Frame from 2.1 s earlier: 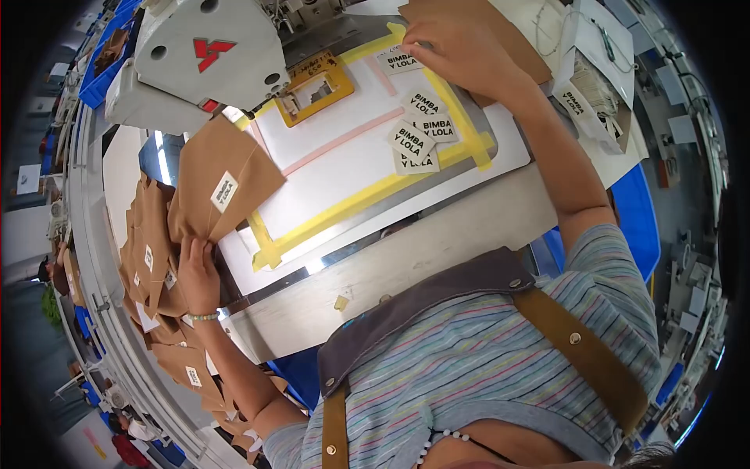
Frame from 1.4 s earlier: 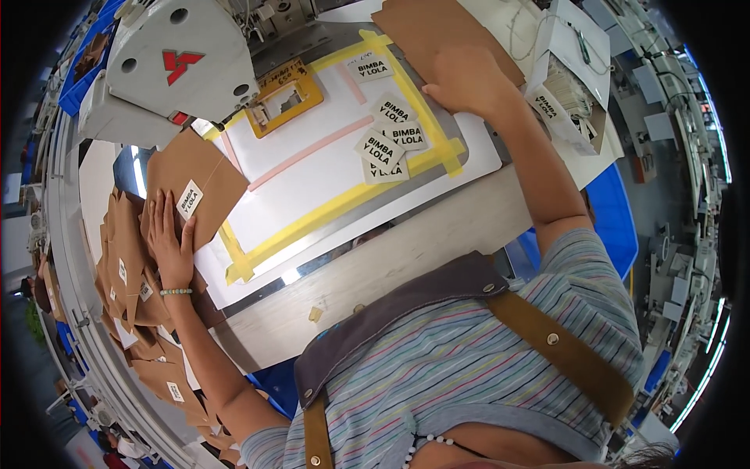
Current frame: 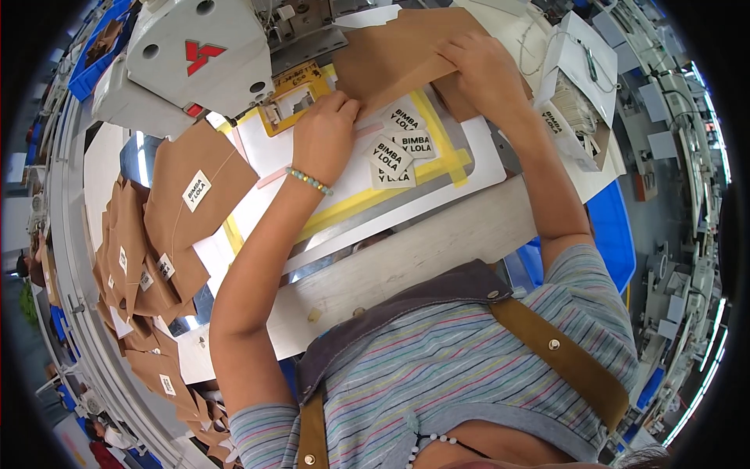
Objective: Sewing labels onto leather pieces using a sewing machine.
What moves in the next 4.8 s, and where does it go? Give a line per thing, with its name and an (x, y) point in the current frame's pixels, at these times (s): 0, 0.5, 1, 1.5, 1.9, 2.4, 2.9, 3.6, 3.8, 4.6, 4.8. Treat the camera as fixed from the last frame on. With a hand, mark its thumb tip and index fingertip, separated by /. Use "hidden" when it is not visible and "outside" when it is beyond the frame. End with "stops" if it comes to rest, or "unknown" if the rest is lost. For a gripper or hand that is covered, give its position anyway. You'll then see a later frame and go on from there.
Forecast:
brown leather piece: (393, 59) (323, 100) (304, 121) (301, 123) (298, 121) (292, 123) (296, 120) (300, 120) (295, 123) stops
white BIMBA Y LOLA label: (383, 76) (383, 76) (383, 76) (383, 76) (383, 76) (383, 76) (383, 76) (382, 75) (385, 77) (297, 106) (300, 107)
left hand: (350, 116)/(354, 108) (288, 159)/(288, 147) (277, 199)/(271, 165) (267, 203)/(263, 171) (265, 206)/(274, 172) (263, 207)/(264, 173) (260, 208)/(261, 176) (264, 202)/(250, 172) (262, 207)/(245, 176) (295, 157)/(288, 123) (294, 150)/(286, 115)
right hand: (459, 64)/(442, 52) (398, 84)/(366, 70) (373, 162)/(362, 117) (382, 157)/(371, 110) (381, 162)/(370, 119) (385, 161)/(369, 121) (382, 162)/(369, 122) (391, 67)/(392, 62) (393, 67)/(395, 65) (298, 93)/(293, 93) (302, 98)/(296, 96)

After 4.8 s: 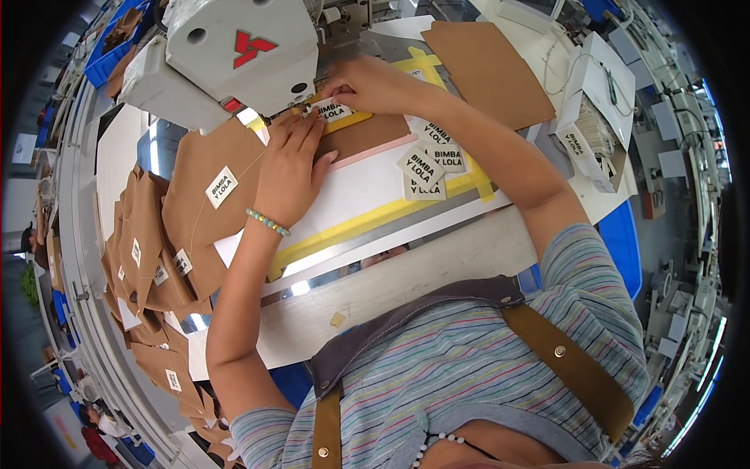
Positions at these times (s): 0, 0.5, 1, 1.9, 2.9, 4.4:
white BIMBA Y LOLA label: (333, 111) (329, 112) (322, 113) (310, 106) (310, 112) (288, 108)
left hand: (326, 154)/(320, 118) (323, 152)/(317, 124) (296, 154)/(291, 126) (290, 151)/(286, 125) (301, 151)/(304, 124) (282, 145)/(274, 119)
right hand: (335, 102)/(329, 99) (356, 108)/(344, 107) (352, 111)/(324, 119) (340, 105)/(319, 112) (427, 36)/(421, 30) (416, 46)/(408, 42)

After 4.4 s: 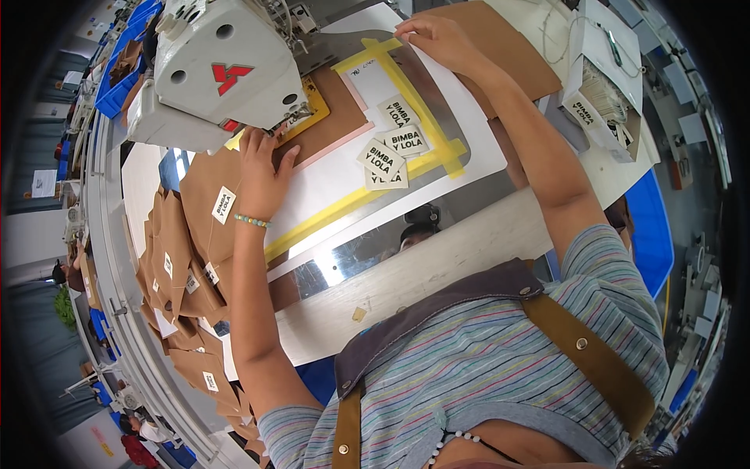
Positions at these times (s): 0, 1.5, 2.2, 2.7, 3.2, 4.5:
brown leather piece: (307, 122) (311, 148) (228, 184) (242, 180) (242, 177) (237, 184)
brown leather piece: (498, 53) (498, 53) (498, 53) (500, 50) (492, 38) (469, 36)
white BIMBA Y LOLA label: (293, 115) (314, 140) (230, 197) (235, 187) stops
left hand: (293, 151)/(281, 128) (281, 186)/(284, 179) (212, 242)/(206, 222) (228, 225)/(220, 197) (253, 221)/(249, 201) (387, 147)/(390, 110)
right hand: (406, 36)/(399, 33) (364, 151)/(361, 144) (459, 75)/(463, 67) (497, 71)/(502, 72) (495, 30)/(494, 30) (454, 48)/(450, 40)

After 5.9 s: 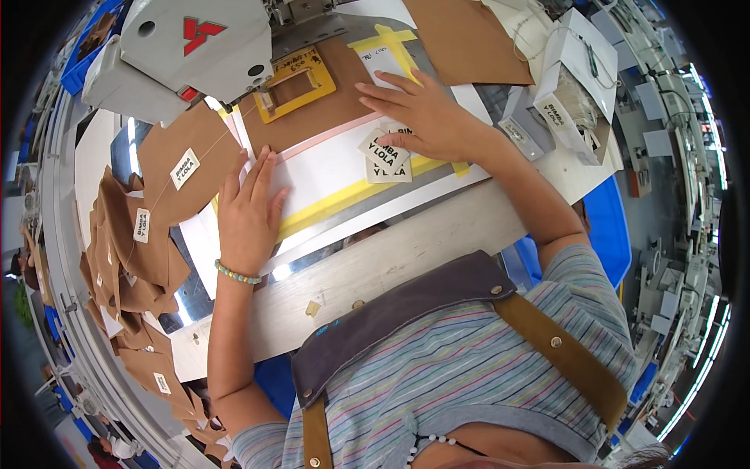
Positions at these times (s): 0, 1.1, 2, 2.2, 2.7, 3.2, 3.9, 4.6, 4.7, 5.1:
white BIMBA Y LOLA label: (384, 150) (384, 150) (384, 150) (384, 150) (384, 150) (384, 150) (379, 147) (350, 179) (343, 177) (314, 154)
white BIMBA Y LOLA label: (405, 107) (405, 107) (405, 107) (405, 107) (405, 107) (401, 104) (396, 100) (384, 79) stops
left hand: (280, 192)/(272, 154) (277, 192)/(265, 158) (266, 191)/(259, 155) (266, 192)/(260, 158) (264, 191)/(259, 155) (265, 193)/(264, 156) (267, 193)/(263, 161) (333, 191)/(330, 182) (324, 185)/(321, 179) (292, 165)/(292, 156)
right hand: (380, 143)/(365, 100) (390, 150)/(368, 112) (385, 142)/(364, 106) (386, 146)/(367, 112) (391, 129)/(372, 90) (381, 152)/(363, 115) (389, 147)/(395, 135) (359, 175)/(348, 164) (365, 164)/(352, 153) (376, 166)/(366, 158)

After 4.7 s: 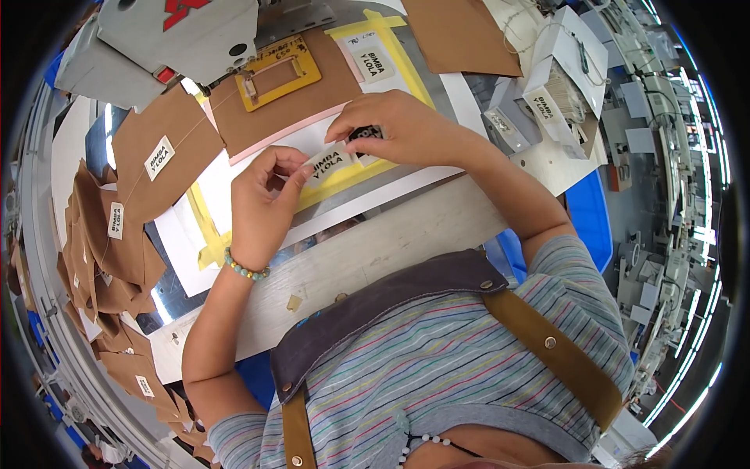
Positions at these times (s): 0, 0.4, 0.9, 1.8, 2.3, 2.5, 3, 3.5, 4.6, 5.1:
white BIMBA Y LOLA label: (326, 164) (296, 139) (295, 129) (275, 77) (273, 79) (269, 81) (264, 83) (262, 77) (265, 68) (246, 90)
left hand: (305, 172)/(302, 166) (272, 152)/(271, 141) (267, 139)/(264, 121) (265, 125)/(260, 89) (266, 122)/(259, 87) (258, 131)/(253, 96) (243, 136)/(241, 104) (238, 137)/(234, 106) (243, 127)/(241, 92) (249, 126)/(251, 97)
right hand: (349, 150)/(336, 139) (361, 153)/(351, 144) (314, 112)/(310, 105) (294, 61)/(291, 58) (305, 79)/(288, 78) (301, 81)/(276, 85) (298, 79)/(271, 87) (295, 74)/(267, 84) outside (385, 1)/(375, 1)

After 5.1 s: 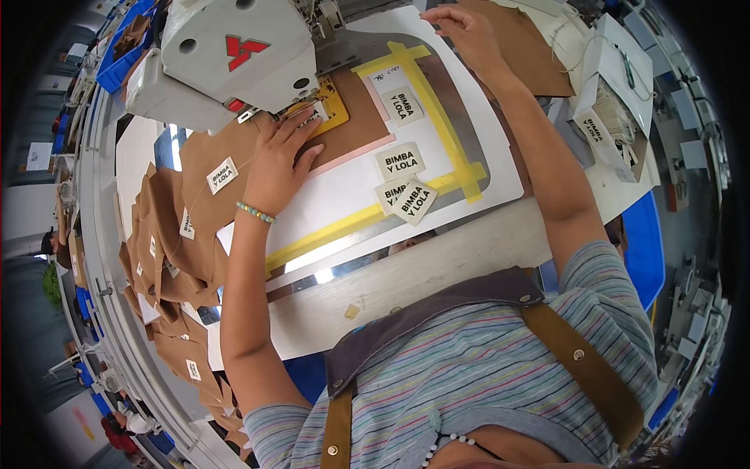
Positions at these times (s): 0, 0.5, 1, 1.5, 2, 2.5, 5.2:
brown leather piece: (328, 127) (328, 127) (328, 127) (328, 127) (328, 127) (332, 121) (211, 195)
white BIMBA Y LOLA label: (312, 115) (310, 115) (307, 104) (305, 104) (305, 104) (332, 102) (228, 187)
left hand: (316, 148)/(316, 121) (316, 147)/(318, 120) (314, 136)/(312, 109) (281, 142)/(270, 116) (289, 159)/(268, 124) (301, 139)/(292, 124) (246, 191)/(218, 169)
right hand: (434, 24)/(424, 25) (439, 22)/(422, 20) (438, 24)/(422, 23) (437, 26)/(421, 26) (406, 119)/(398, 103) (392, 141)/(389, 129) (528, 82)/(522, 73)

